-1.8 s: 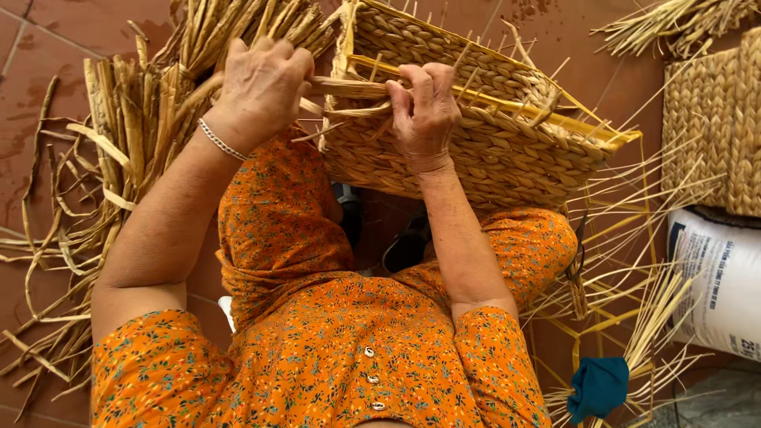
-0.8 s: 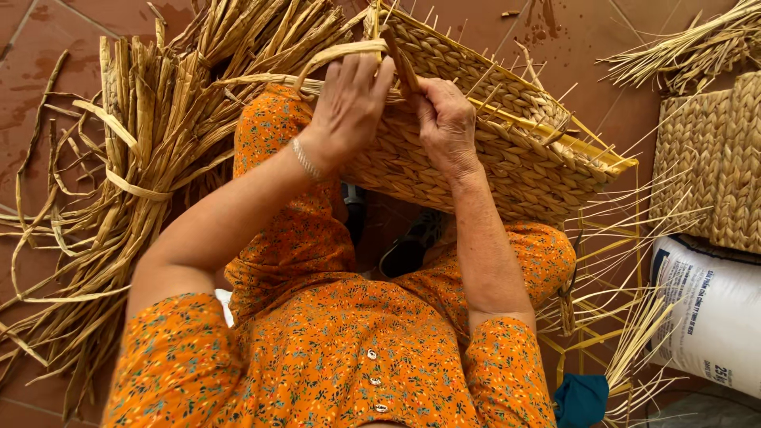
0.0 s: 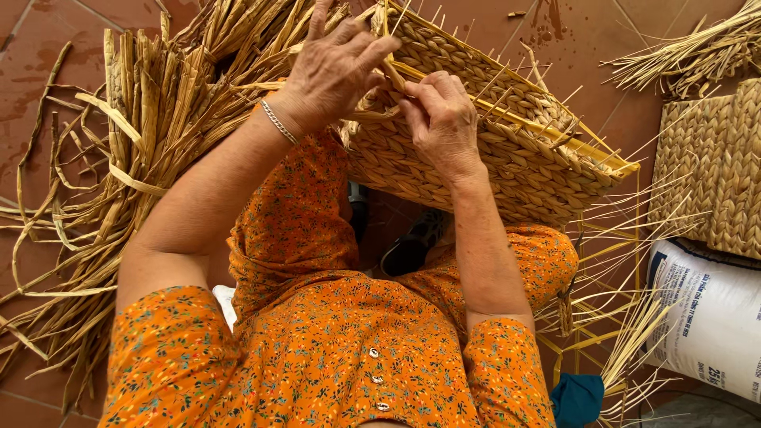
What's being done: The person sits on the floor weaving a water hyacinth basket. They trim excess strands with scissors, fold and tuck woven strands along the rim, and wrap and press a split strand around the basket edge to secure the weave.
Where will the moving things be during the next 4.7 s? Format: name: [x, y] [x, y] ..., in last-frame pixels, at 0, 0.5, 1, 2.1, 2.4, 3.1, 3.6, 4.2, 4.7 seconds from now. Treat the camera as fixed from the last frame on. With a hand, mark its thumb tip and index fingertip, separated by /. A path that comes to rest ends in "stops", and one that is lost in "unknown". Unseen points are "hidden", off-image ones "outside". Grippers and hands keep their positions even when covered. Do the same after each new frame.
woven water hyacinth basket with yellow frame: [482, 128] [474, 125] [483, 140] [471, 124] [468, 118] stops
long water hyacinth strand: [375, 71] [346, 78] [322, 64] [230, 64] [256, 132] [363, 225] [341, 201] [432, 109] [286, 50]
shorter water hyacinth strand: [363, 115] [359, 111] [308, 99] [338, 63] [324, 56] hidden hidden hidden [338, 99]
left hand: [377, 74]/[385, 47] [305, 85]/[291, 83] [434, 118]/[446, 113] unknown
right hand: [408, 96]/[410, 88] [408, 74]/[420, 87] [419, 87]/[419, 93] [385, 105]/[383, 97] [386, 124]/[400, 119] [377, 119]/[393, 121] [382, 131]/[393, 126] [399, 102]/[401, 99] [388, 110]/[407, 101]

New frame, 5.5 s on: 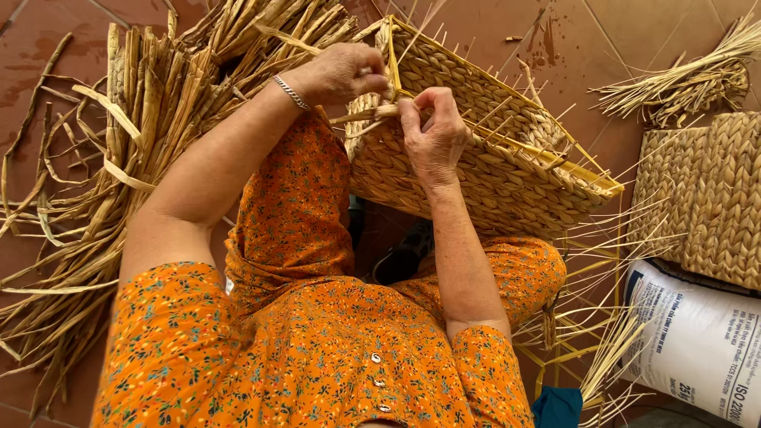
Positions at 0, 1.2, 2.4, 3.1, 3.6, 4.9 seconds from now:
woven water hyacinth basket with yellow frame: [473, 140] [469, 139] [480, 134] [475, 207] [470, 210] [461, 196]
long water hyacinth strand: [303, 45] [306, 64] [458, 58] [390, 240] [379, 228] [338, 273]
shorter water hyacinth strand: [357, 117] [379, 109] [390, 29] [477, 188] [500, 193] [498, 239]
left hand: [386, 87]/[380, 83] [380, 127]/[368, 111] [360, 116]/[357, 78] [386, 220]/[380, 155] [514, 226]/[549, 210] [456, 232]/[476, 227]
right hand: [403, 100]/[416, 100] [391, 89]/[391, 77] [540, 98]/[563, 106] [569, 251]/[581, 245] [561, 248]/[565, 249] [554, 239]/[553, 246]

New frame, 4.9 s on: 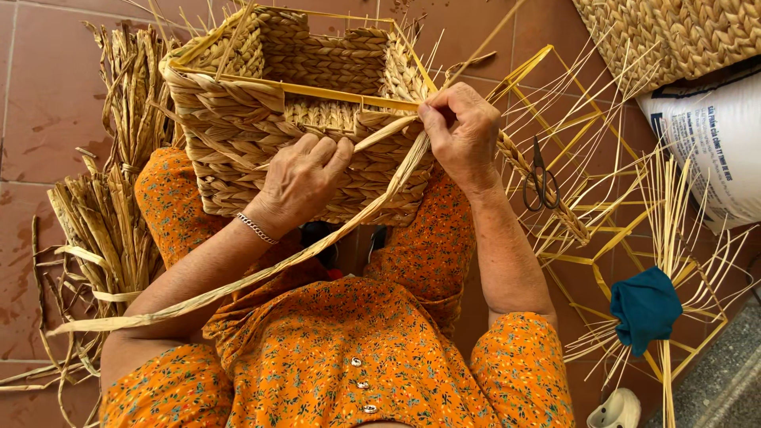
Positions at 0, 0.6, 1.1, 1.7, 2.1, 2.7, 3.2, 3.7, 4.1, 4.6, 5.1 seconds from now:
woven water hyacinth basket with yellow frame: [303, 117] [300, 114] [294, 115] [299, 111] [299, 102] [301, 107] [304, 105] stops
long water hyacinth strand: [285, 262] [274, 185] [259, 147] [196, 171] [247, 146] [272, 136] [276, 128] [271, 123] [271, 123] [253, 128] [206, 139]
shorter water hyacinth strand: [375, 136] [376, 124] [382, 149] [294, 40] [378, 66] [388, 85] [370, 96] [339, 90] hidden hidden hidden
left hand: [335, 155]/[345, 138] [351, 127]/[360, 114] [351, 191]/[364, 166] [330, 102]/[338, 79] [360, 147]/[376, 116] [360, 92]/[384, 93] [335, 65]/[322, 71] [333, 81]/[333, 41] [348, 94]/[329, 94] [325, 112]/[309, 101] [318, 106]/[306, 101]
right hand: [427, 100]/[428, 107] [419, 132]/[407, 105] [392, 112]/[390, 98] [381, 122]/[378, 111] [380, 123]/[372, 91] [355, 126]/[368, 94] [393, 119]/[398, 107] [423, 104]/[439, 72] [410, 112]/[417, 95] [448, 106]/[456, 86] [444, 130]/[447, 124]

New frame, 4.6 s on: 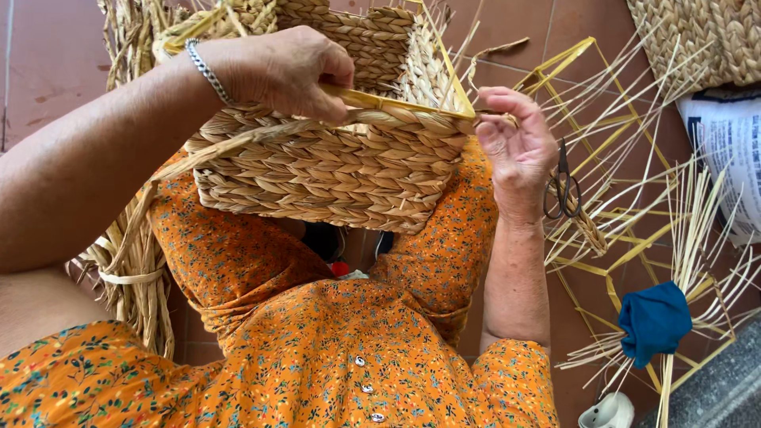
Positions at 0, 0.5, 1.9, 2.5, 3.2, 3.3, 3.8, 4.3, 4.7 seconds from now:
woven water hyacinth basket with yellow frame: [327, 113] [326, 116] [318, 114] [331, 124] [340, 121] [337, 121] [330, 123] stops
long water hyacinth strand: [262, 134] [209, 154] [383, 108] [300, 191] [348, 60] [338, 83] [320, 76] [326, 92] [327, 84]
shorter water hyacinth strand: hidden hidden [408, 130] [401, 163] [397, 157] [396, 156] [397, 155] [395, 158] [402, 167]
left hand: [341, 117]/[324, 103] [335, 114]/[321, 109] [362, 89]/[362, 87] [394, 131]/[425, 89] [413, 27]/[402, 20] [404, 27]/[391, 20] [412, 124]/[412, 121] [419, 124]/[391, 139] [406, 123]/[394, 138]
right hand: [482, 123]/[493, 100] [475, 150]/[478, 143] [418, 149]/[439, 152] [401, 184]/[420, 191] [392, 179]/[411, 138] [393, 175]/[407, 137] [401, 171]/[407, 145] [398, 169]/[402, 145] [414, 148]/[422, 132]

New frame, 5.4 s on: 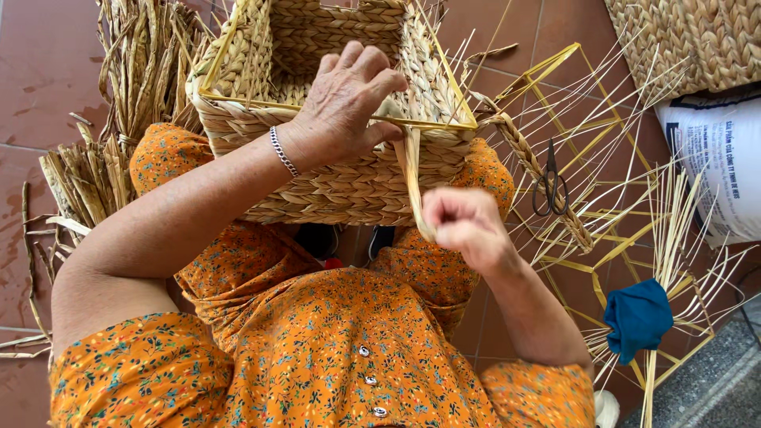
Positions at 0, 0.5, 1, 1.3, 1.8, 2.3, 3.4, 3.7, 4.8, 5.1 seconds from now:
woven water hyacinth basket with yellow frame: [333, 107] [327, 109] [331, 110] [341, 109] [339, 110] [334, 108] [341, 109] [337, 107] [347, 115] [338, 111]
long water hyacinth strand: [414, 184] [470, 209] [463, 163] [444, 155] [458, 146] [456, 144] [516, 117] [518, 119] [481, 146] [450, 157]
shorter water hyacinth strand: [401, 155] [401, 155] [401, 155] [407, 205] [427, 174] [451, 159] hidden hidden [446, 164] [439, 171]
left hand: [397, 137]/[402, 83] [397, 137]/[393, 132] [394, 133]/[404, 112] [383, 172]/[406, 160] [425, 149]/[426, 141] [417, 136]/[428, 123] [432, 135]/[425, 133] [433, 145]/[436, 124] [424, 160]/[432, 154] [435, 129]/[431, 125]
right hand: [444, 237]/[442, 234] [547, 295]/[552, 312] [545, 201]/[561, 189] [464, 177]/[475, 157] [442, 193]/[451, 184] [468, 141]/[478, 141] [443, 142]/[449, 143] [459, 141]/[460, 130] [459, 148]/[483, 150] [453, 173]/[459, 176]

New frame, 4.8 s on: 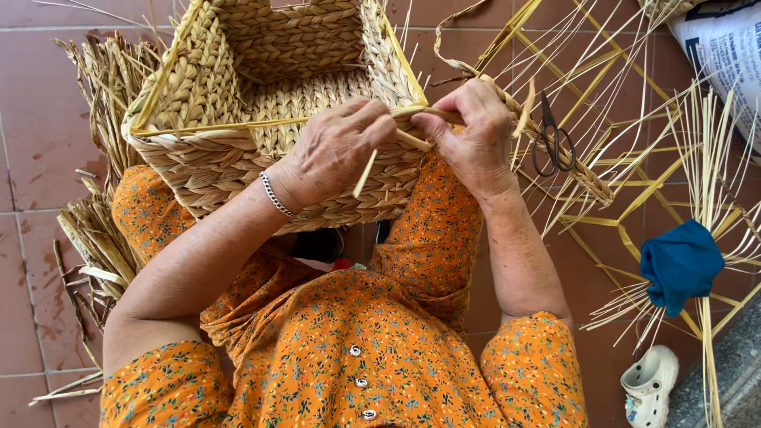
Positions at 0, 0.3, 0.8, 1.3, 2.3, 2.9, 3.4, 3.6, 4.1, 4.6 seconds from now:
woven water hyacinth basket with yellow frame: [283, 113] [280, 111] [278, 117] [281, 121] [282, 102] [293, 85] [290, 89] [285, 96] [282, 108] [281, 106]
long water hyacinth strand: [434, 113] [410, 131] [446, 120] [436, 132] [398, 90] [412, 60] [407, 73] [411, 93] [410, 111] [410, 110]
shorter water hyacinth strand: [404, 140] [404, 149] [411, 132] [416, 151] [399, 140] [413, 99] [412, 105] [410, 121] hidden hidden
left hand: [378, 142]/[381, 133] [388, 106]/[380, 103] [393, 107]/[393, 104] [398, 118]/[391, 113] [396, 110]/[412, 105] [416, 75]/[430, 73] [406, 78]/[421, 75] [403, 91]/[412, 94] [371, 19]/[379, 29] [407, 91]/[411, 99]
right hand: [412, 120]/[441, 117] [415, 148]/[426, 149] [439, 156]/[454, 146] [454, 135]/[454, 131] [403, 129]/[404, 117] [408, 86]/[410, 66] [411, 93]/[410, 71] [415, 117]/[412, 93] [438, 116]/[434, 106] [429, 110]/[425, 97]

